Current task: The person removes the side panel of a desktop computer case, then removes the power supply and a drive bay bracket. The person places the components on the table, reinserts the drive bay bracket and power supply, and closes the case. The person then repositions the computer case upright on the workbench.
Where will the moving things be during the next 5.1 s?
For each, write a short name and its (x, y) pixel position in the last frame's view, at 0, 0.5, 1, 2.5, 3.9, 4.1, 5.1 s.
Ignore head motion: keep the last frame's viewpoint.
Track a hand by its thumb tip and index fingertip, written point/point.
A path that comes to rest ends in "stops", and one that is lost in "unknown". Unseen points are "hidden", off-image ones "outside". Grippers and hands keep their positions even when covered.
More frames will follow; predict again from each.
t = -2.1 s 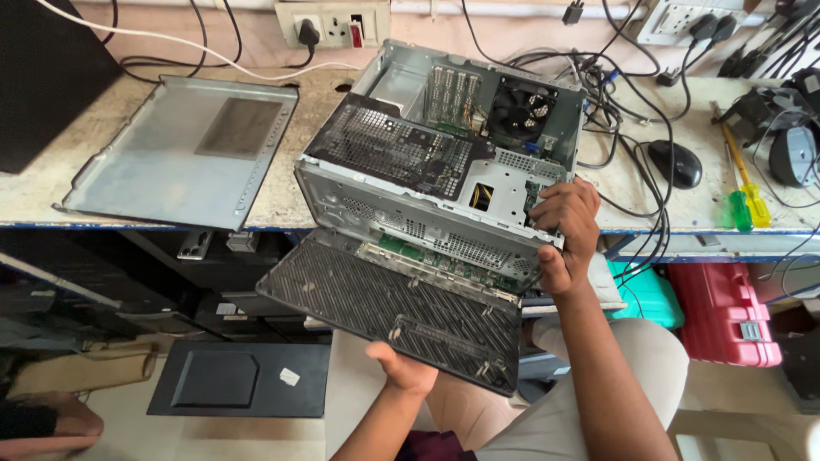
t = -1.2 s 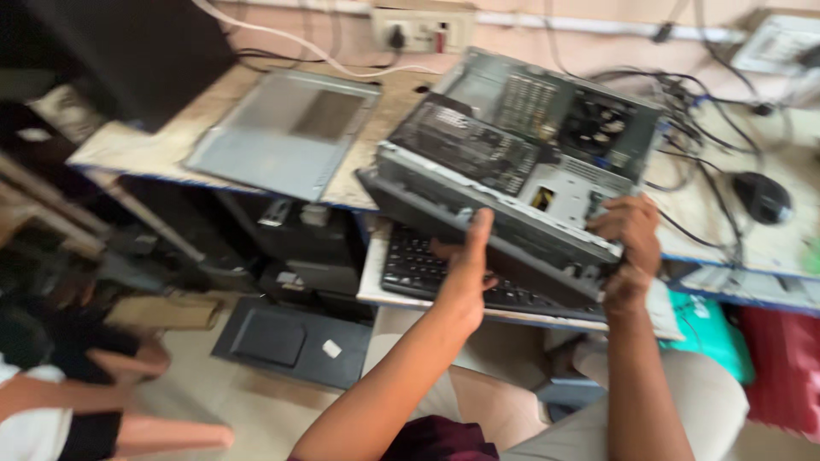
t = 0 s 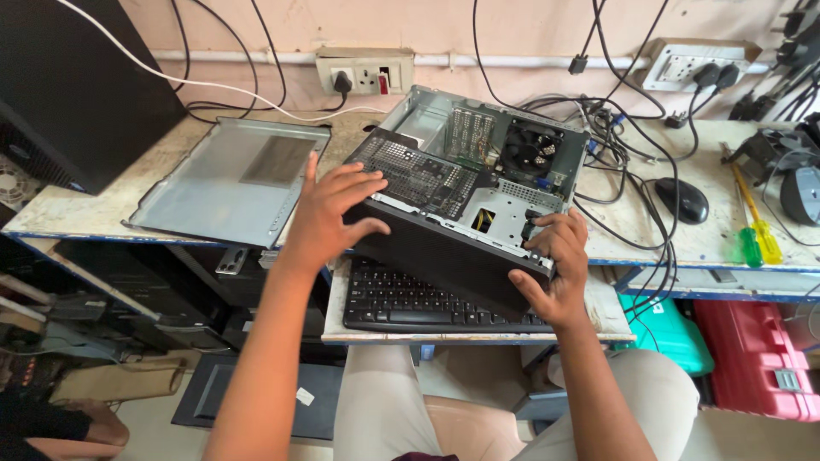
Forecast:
black desktop computer case: (468, 186) (462, 187) (455, 184) (428, 187) (438, 206) stops
black ribbed front bezel: (442, 259) (438, 258) (424, 242) (327, 173) hidden hidden hidden
vented metal side panel: (234, 181) (234, 181) (234, 181) (234, 181) (460, 36) (511, 65) (448, 154)
left hand: (387, 231)/(383, 185) (383, 225)/(380, 186) (536, 303)/(514, 247) (292, 244)/(264, 221) (293, 152)/(267, 190) (380, 169)/(378, 168) (369, 211)/(342, 232)
right hand: (509, 272)/(536, 256) (509, 273)/(541, 259) (570, 235)/(562, 195) (496, 245)/(526, 217) (542, 173)/(565, 126) (610, 159)/(618, 126) (560, 163)/(542, 151)

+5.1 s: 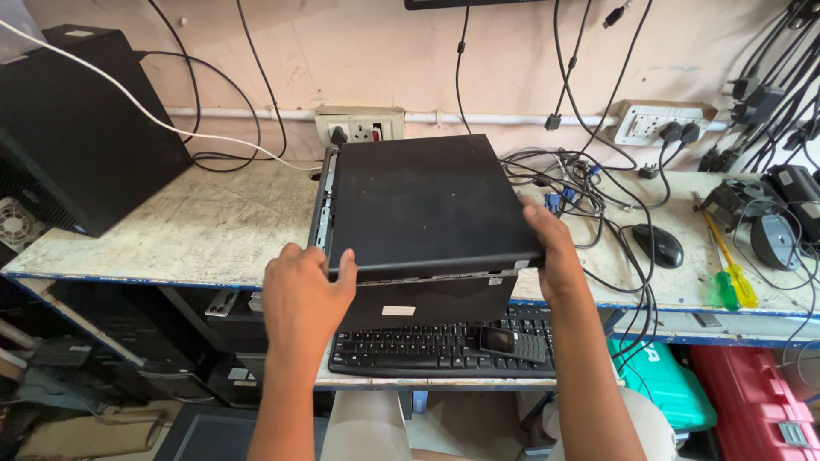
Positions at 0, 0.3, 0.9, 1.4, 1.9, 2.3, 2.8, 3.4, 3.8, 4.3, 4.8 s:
left hand: (350, 254)/(324, 274) (342, 191)/(317, 211) (342, 185)/(331, 200) (341, 194)/(331, 212) (335, 192)/(325, 207) (334, 194)/(324, 211) (335, 192)/(322, 213) (329, 193)/(320, 214) (335, 199)/(320, 206) (338, 200)/(324, 195) (335, 199)/(332, 177)
right hand: (532, 211)/(517, 200) (523, 219)/(513, 214) (533, 213)/(518, 213) (531, 215)/(517, 213) (529, 215)/(515, 216) (525, 217)/(513, 214) (518, 220)/(506, 209) (517, 220)/(508, 209) (515, 224)/(510, 212) (512, 231)/(507, 216) (516, 220)/(517, 206)

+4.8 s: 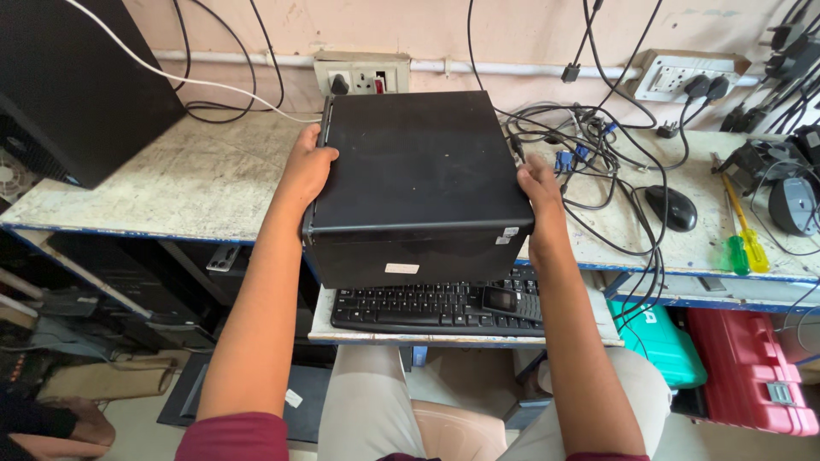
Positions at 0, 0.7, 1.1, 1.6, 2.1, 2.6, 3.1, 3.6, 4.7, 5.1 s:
right hand: (526, 175)/(528, 161) (537, 141)/(553, 122) (514, 171)/(511, 159) (510, 169)/(509, 159) (512, 166)/(512, 157) (514, 167)/(513, 158) (514, 152)/(519, 176) (511, 169)/(513, 161) (513, 167)/(511, 156) (514, 162)/(510, 158)

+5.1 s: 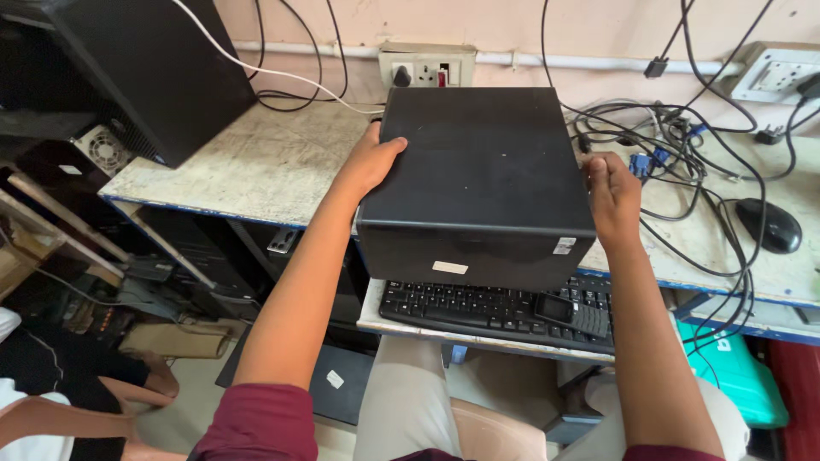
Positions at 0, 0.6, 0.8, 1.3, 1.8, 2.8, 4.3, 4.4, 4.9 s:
black desktop computer case: (474, 202) (475, 200) (485, 198) (485, 195) (485, 195) (469, 201) (473, 142) (462, 120) (418, 101)
left hand: (401, 141)/(392, 128) (404, 139)/(395, 125) (407, 137)/(400, 121) (405, 138)/(390, 119) (405, 137)/(393, 120) (375, 124)/(394, 119) (435, 265)/(322, 121) (411, 232)/(306, 92) (346, 102)/(289, 20)
right hand: (586, 165)/(583, 161) (580, 181)/(586, 165) (630, 150)/(609, 154) (588, 165)/(591, 161) (592, 164)/(591, 167) (591, 181)/(604, 168) (639, 270)/(633, 174) (602, 275)/(615, 179) (524, 266)/(554, 201)

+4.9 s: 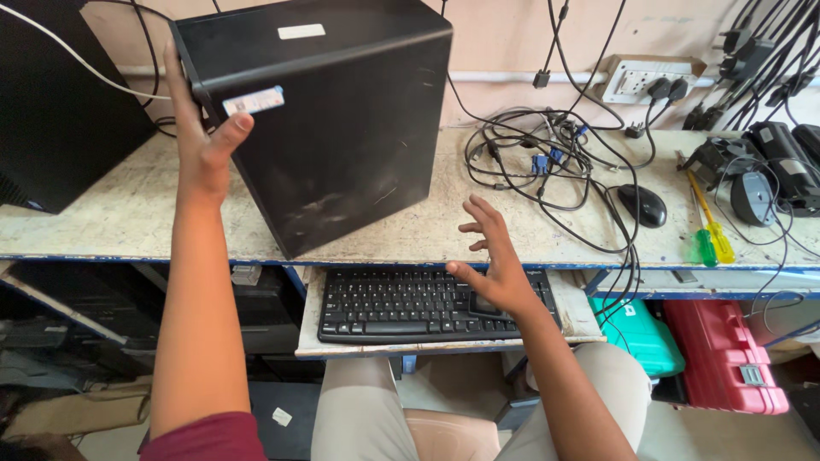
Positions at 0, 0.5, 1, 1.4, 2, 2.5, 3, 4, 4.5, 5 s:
black desktop computer case: (327, 122) (326, 115) (310, 120) (265, 130) (310, 131) (305, 139) (304, 137) (256, 110) (224, 101) (115, 103)
black ribbed front bezel: hidden hidden hidden (236, 185) (328, 191) (385, 171) (382, 170) (318, 128) (285, 117) (126, 123)
vented metal side panel: hidden hidden hidden hidden (230, 124) (263, 156) (261, 159) (215, 126) (184, 116) hidden
left hand: (249, 128)/(177, 47) (263, 211)/(211, 117) (279, 210)/(204, 154) (334, 226)/(228, 232) (385, 258)/(337, 256) (430, 265)/(395, 245) (425, 230)/(416, 198) (369, 180)/(360, 157) (344, 170)/(330, 158) (254, 200)/(247, 184)
right hand: (448, 268)/(467, 204) (435, 279)/(449, 217) (431, 283)/(443, 220) (417, 293)/(429, 232) (399, 276)/(394, 252) (416, 232)/(424, 233) (423, 241)/(422, 221) (420, 239)/(425, 218) (421, 240)/(429, 220) (423, 244)/(430, 221)

